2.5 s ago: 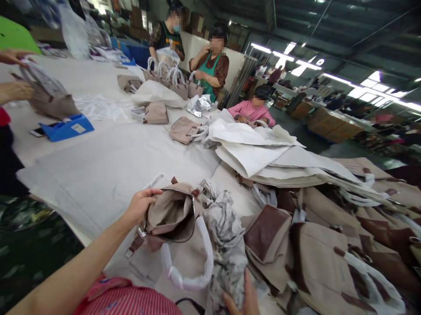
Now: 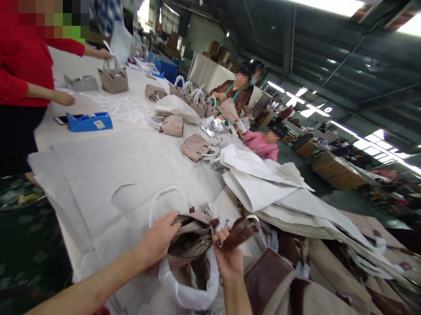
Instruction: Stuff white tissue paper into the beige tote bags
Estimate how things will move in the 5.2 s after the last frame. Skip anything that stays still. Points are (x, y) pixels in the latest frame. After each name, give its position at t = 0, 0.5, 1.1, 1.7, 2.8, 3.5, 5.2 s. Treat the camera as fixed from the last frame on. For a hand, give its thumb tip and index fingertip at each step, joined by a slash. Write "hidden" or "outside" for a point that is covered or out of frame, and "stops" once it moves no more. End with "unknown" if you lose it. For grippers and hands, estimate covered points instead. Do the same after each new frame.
beige tote bag with white-wrapped handles: (186, 245) (178, 254) (185, 263) (184, 263) (185, 265) (187, 265) (180, 276)
brown leather shoulder strap: (237, 234) (252, 259) (267, 294) (268, 300) (273, 306) (269, 314) outside
left hand: (168, 236)/(183, 229) (212, 260)/(224, 251) (209, 270)/(215, 269) (210, 257)/(208, 252) (210, 278)/(218, 282) (219, 284)/(221, 288) (223, 297)/(219, 299)
right hand: (231, 231)/(223, 234) (238, 248)/(237, 257) (247, 279)/(251, 284) (248, 286)/(250, 283) (254, 288)/(249, 276) (251, 290)/(245, 280) (286, 312)/outside

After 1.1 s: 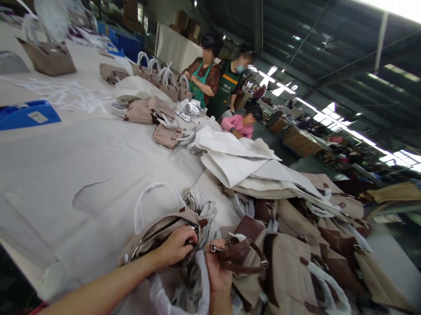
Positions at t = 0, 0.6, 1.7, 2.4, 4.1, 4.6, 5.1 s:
beige tote bag with white-wrapped handles: (163, 249) (163, 249) (163, 252) (164, 251) (157, 263) (160, 266) (161, 260)
brown leather shoulder strap: (240, 255) (243, 259) (246, 264) (242, 271) (267, 303) (269, 304) hidden
left hand: (189, 250)/(193, 247) (189, 237)/(188, 233) (189, 257)/(198, 257) (196, 260)/(199, 263) (201, 270)/(198, 272) (194, 275)/(195, 277) (197, 261)/(192, 266)
right hand: (223, 248)/(227, 251) (225, 253)/(227, 251) (230, 253)/(226, 245) (226, 256)/(222, 249) (252, 267)/(249, 280) (248, 269)/(248, 282) unknown

